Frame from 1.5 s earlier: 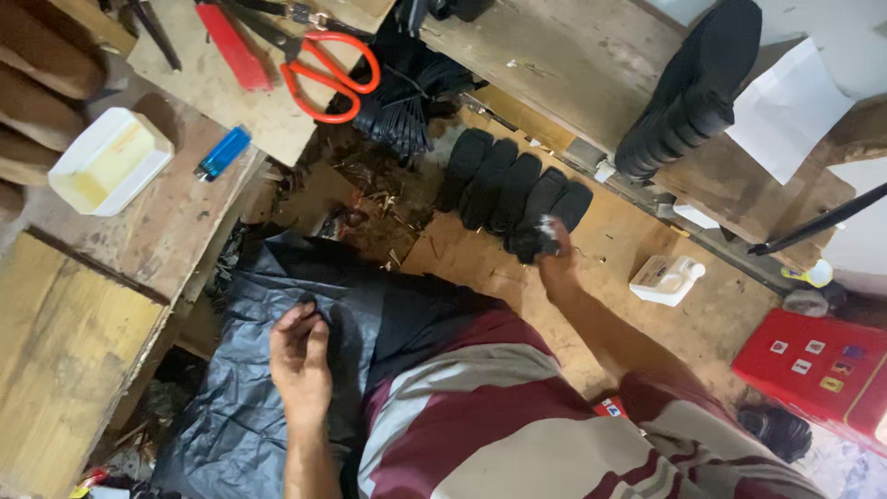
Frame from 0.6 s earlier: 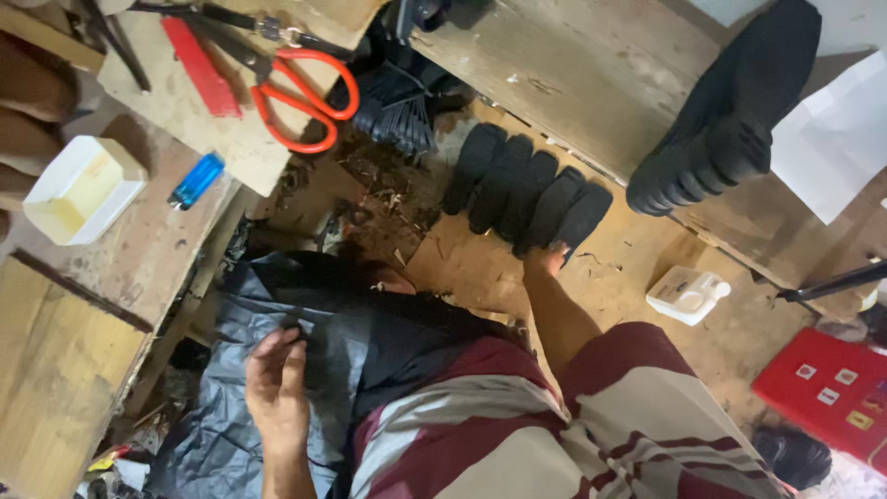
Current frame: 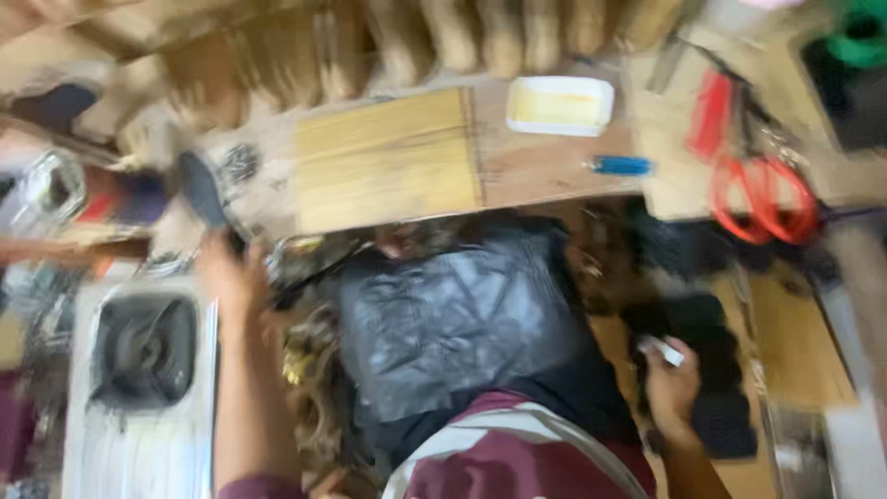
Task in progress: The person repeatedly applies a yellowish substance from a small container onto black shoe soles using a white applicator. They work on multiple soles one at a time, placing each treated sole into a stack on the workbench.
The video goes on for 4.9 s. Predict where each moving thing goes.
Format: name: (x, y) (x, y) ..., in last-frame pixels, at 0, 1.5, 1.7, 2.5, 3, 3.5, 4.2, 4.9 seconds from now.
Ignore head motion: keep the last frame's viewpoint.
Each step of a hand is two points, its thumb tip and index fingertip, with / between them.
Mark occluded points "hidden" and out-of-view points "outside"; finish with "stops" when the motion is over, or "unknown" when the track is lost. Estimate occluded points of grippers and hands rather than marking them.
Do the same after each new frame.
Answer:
white applicator: (665, 352) (600, 94) (605, 94) (451, 114) (425, 144) (453, 158) (426, 131) (401, 200)
black shoe sole: (208, 201) (422, 158) (421, 158) (426, 161) (421, 180) (429, 158) (429, 159) (426, 140)
left hand: (262, 244)/(231, 228) (396, 233)/(373, 196) (400, 233)/(375, 197) (412, 238)/(391, 199) (417, 239)/(396, 197) (415, 236)/(395, 198) (409, 222)/(391, 188) (401, 222)/(376, 176)
right hand: (647, 339)/(666, 334) (598, 103)/(599, 87) (601, 103)/(601, 89) (450, 118)/(453, 107) (425, 148)/(420, 141) (456, 160)/(453, 151) (434, 128)/(428, 128) (413, 188)/(406, 185)

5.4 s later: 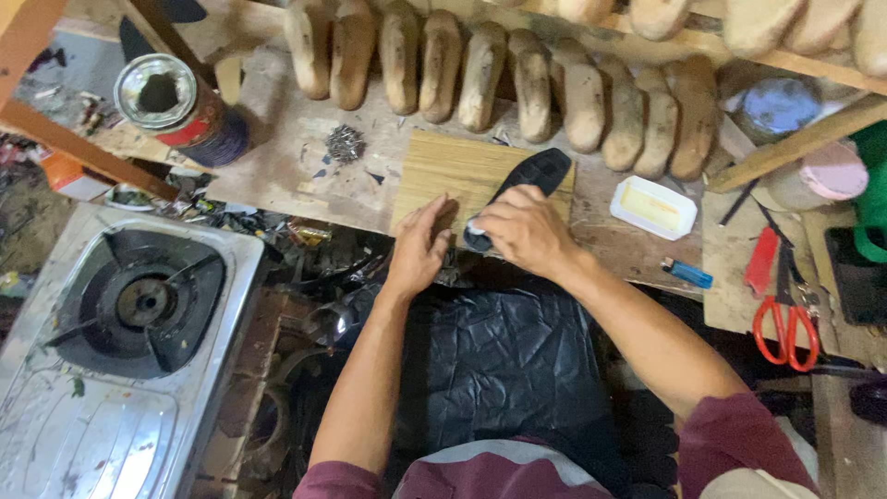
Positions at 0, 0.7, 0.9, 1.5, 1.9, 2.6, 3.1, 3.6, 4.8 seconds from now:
white applicator: (474, 226) (514, 215) (482, 233) (542, 181) (493, 229) (509, 238) (548, 281) (583, 307) hidden
black shoe sole: (521, 189) (517, 198) (524, 192) (515, 199) (502, 227) (501, 231) (510, 241) (540, 287) outside
left hand: (447, 235)/(444, 196) (457, 244)/(444, 199) (460, 247)/(444, 199) (487, 262)/(468, 203) (471, 291)/(441, 242) (457, 290)/(445, 256) (495, 319)/(478, 268) (520, 351)/(507, 296) (496, 343)/(508, 327)
right hand: (490, 237)/(475, 230) (516, 226)/(509, 216) (502, 232)/(494, 222) (552, 190)/(546, 175) (502, 228)/(497, 218) (518, 246)/(515, 233) (555, 302)/(563, 277) (559, 355)/(593, 313) outside

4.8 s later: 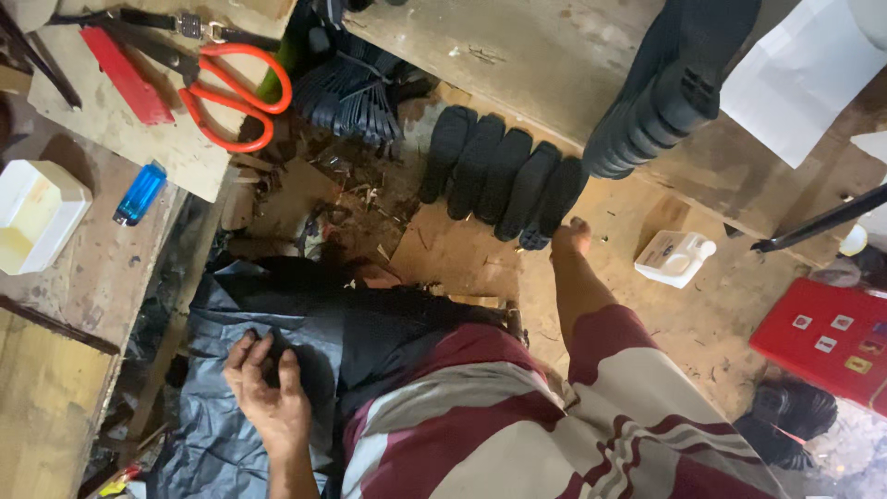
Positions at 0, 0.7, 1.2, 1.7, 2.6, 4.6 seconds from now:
white applicator: hidden (872, 54) hidden hidden (198, 267) (296, 344)
stack of black shoe soles: (668, 86) (668, 86) (684, 30) (610, 98) (132, 470) hidden
left hand: (289, 354)/(271, 339) (298, 339)/(283, 326) (306, 338)/(294, 324) (340, 319)/(322, 294) outside unknown
right hand: (565, 215)/(573, 205) (728, 118)/(847, 67) outside (603, 91)/(648, 5) (256, 300)/(201, 255) (300, 354)/(295, 344)

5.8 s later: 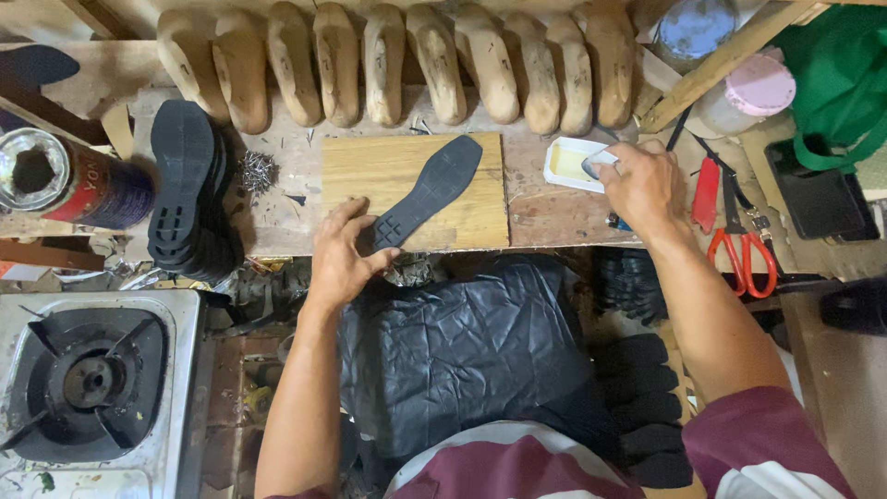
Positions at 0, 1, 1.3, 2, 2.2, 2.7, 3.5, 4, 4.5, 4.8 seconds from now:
white applicator: (599, 164) (452, 163) (479, 126) (492, 128) (466, 189) (453, 197) (407, 227) (445, 227) (491, 157) (445, 178)
black shoe sole: (427, 191) (429, 202) (439, 195) (445, 190) (445, 190) (454, 183) (452, 180) (451, 183) (453, 184) (449, 191)
left hand: (394, 255)/(372, 220) (402, 267)/(384, 224) (408, 268)/(390, 223) (418, 260)/(398, 218) (422, 259)/(401, 214) (426, 256)/(407, 214) (403, 250)/(395, 203) (404, 238)/(393, 200) (399, 242)/(388, 201) (397, 244)/(386, 201)
right hand: (599, 167)/(608, 153) (458, 167)/(463, 156) (475, 130)/(478, 122) (489, 132)/(493, 122) (473, 189)/(473, 179) (457, 192)/(458, 186) (417, 233)/(411, 225) (467, 222)/(448, 223) (487, 167)/(478, 162) (458, 178)/(455, 174)

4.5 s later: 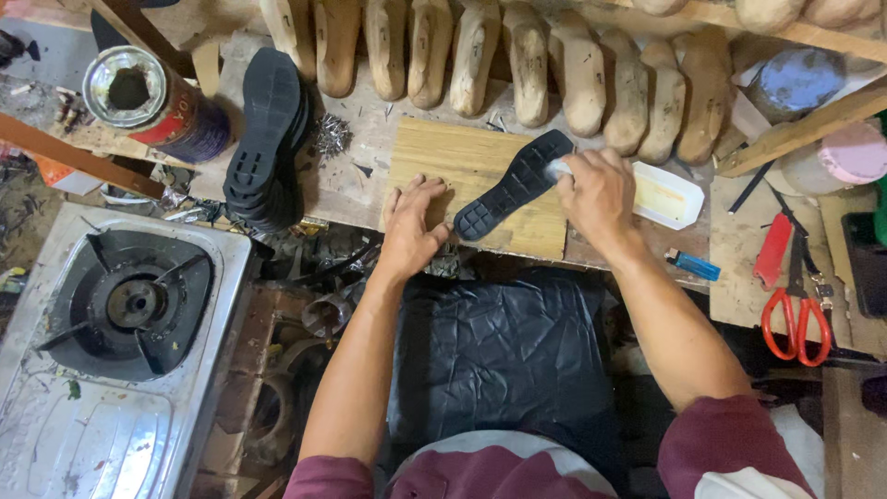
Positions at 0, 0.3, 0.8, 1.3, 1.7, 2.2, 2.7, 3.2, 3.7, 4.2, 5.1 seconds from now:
white applicator: (557, 168) (504, 178) (521, 202) (569, 280) (560, 236) (548, 240) (652, 417) (657, 440) (660, 409) (665, 347) (677, 203)
black shoe sole: (513, 186) (505, 192) (512, 186) (505, 185) (519, 208) (518, 215) (605, 420) (636, 429) (672, 394) hidden hidden
left hand: (444, 232)/(443, 189) (442, 233)/(441, 189) (441, 233)/(441, 188) (466, 249)/(448, 208) (510, 276)/(479, 249) (498, 291)/(485, 249) (467, 222)/(455, 177) (444, 216)/(429, 175) (422, 221)/(413, 178) (453, 233)/(446, 200) (246, 172)/(232, 166)
right hand: (551, 176)/(543, 169) (517, 181)/(515, 177) (537, 201)/(533, 190) (569, 285)/(574, 265) (527, 289)/(566, 242) (525, 283)/(559, 239) (613, 472)/(672, 439) (640, 440)/(675, 434) (683, 397)/(687, 393) (606, 387)/(600, 383) (677, 210)/(697, 192)

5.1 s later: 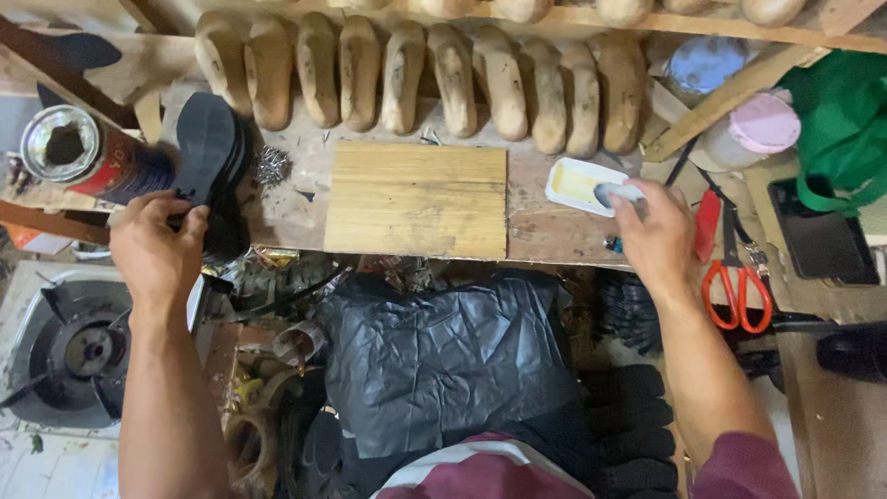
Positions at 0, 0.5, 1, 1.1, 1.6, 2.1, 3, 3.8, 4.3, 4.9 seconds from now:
white applicator: (615, 193) (602, 184) (608, 185) (610, 184) (596, 174) (487, 147) (491, 170) (440, 202) (419, 244) (449, 218)
black shoe sole: (202, 155) (323, 173) (445, 198) (443, 200) (448, 201) (446, 204) (448, 201) (450, 195) (450, 185) (451, 194)
left hand: (198, 213)/(184, 208) (303, 214)/(289, 215) (412, 262)/(399, 237) (411, 273)/(388, 225) (418, 274)/(402, 233) (426, 272)/(409, 232) (427, 267)/(409, 229) (419, 263)/(400, 216) (401, 257)/(396, 209) (424, 269)/(399, 217)
right hand: (616, 199)/(631, 180) (603, 188)/(604, 182) (612, 192)/(613, 179) (613, 190)/(617, 174) (592, 181)/(605, 165) (490, 152)/(490, 145) (489, 183)/(489, 174) (447, 204)/(441, 199) (443, 250)/(422, 245) (463, 224)/(451, 218)

